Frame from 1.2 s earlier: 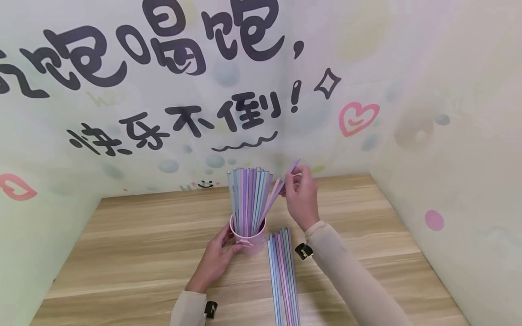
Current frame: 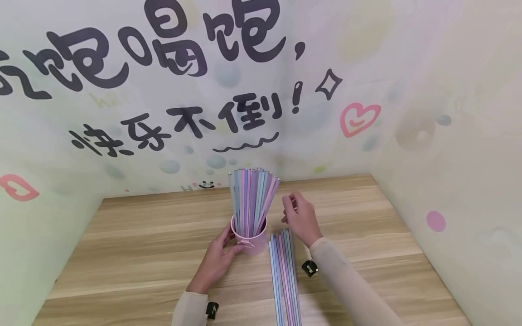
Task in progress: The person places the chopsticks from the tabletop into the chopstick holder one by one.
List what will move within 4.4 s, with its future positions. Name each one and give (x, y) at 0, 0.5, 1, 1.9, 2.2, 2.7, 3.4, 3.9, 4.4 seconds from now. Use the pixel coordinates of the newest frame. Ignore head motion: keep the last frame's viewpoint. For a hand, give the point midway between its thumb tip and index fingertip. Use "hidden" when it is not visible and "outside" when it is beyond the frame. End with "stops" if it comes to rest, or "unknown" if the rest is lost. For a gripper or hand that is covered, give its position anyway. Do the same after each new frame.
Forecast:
purple chopstick: (295, 276) (295, 276) (296, 276) (301, 267) (296, 232) (291, 190) (270, 203) (266, 209) (266, 208)
right hand: (282, 201) (291, 231) (291, 241) (295, 230) (297, 202) (302, 169) (276, 187) (271, 195) (283, 211)

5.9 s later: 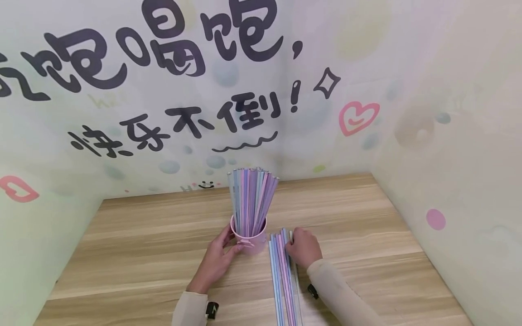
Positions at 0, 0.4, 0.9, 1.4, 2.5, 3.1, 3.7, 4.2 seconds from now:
pale green chopstick: (296, 277) (299, 275) (293, 241) (289, 199) (269, 205) stops
right hand: (291, 245) (293, 240) (300, 204) (306, 169) (273, 191) (271, 194) (285, 219) (285, 242)

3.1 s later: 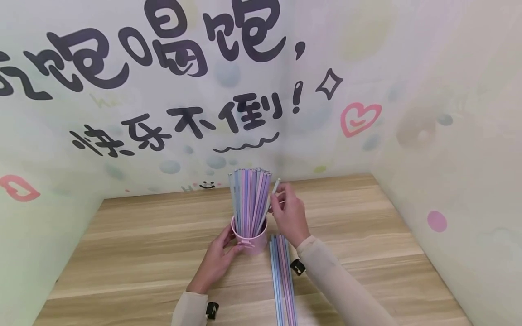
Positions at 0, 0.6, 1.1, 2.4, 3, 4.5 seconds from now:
blue chopstick: (292, 278) (292, 278) (292, 277) (291, 210) (279, 194) (267, 207)
right hand: (272, 195) (286, 220) (286, 243) (300, 181) (288, 175) (283, 235)

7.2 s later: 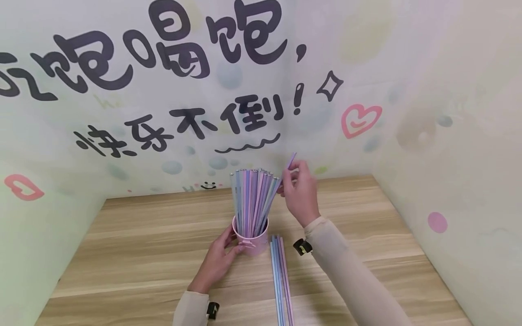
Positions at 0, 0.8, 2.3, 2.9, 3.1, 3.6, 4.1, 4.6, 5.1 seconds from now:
purple chopstick: (279, 186) (266, 207) hidden hidden hidden hidden hidden hidden hidden
pink chopstick: (287, 283) (287, 283) (289, 283) (295, 282) (296, 273) (298, 209) (294, 188) (279, 196) (268, 206)
right hand: (284, 170) (270, 194) (284, 251) (290, 252) (292, 238) (309, 185) (310, 166) (289, 176) (273, 191)

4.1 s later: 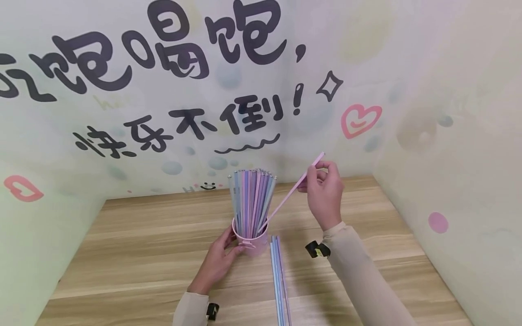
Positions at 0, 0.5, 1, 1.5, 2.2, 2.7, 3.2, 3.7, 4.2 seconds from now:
pink chopstick: (294, 188) (279, 196) (268, 207) stops
purple chopstick: (284, 282) (284, 282) (284, 282) (284, 282) (285, 282) (289, 283) (292, 280) (295, 243) (295, 193)
right hand: (309, 166) (288, 177) (273, 191) (278, 201) (281, 251) (285, 257) (286, 250) (299, 212) (306, 174)

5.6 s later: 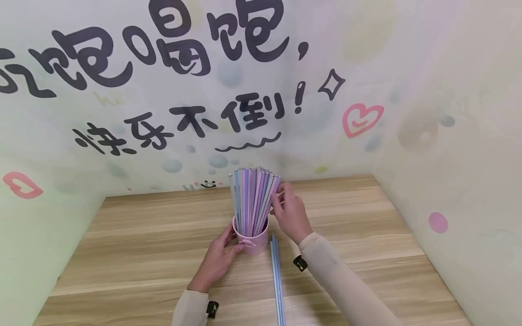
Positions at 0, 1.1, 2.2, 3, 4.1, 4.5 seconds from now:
blue chopstick: (281, 283) (281, 283) (281, 283) (290, 273) (284, 187) (276, 196)
right hand: (272, 194) (281, 248) (280, 253) (289, 235) (305, 165) (287, 177)

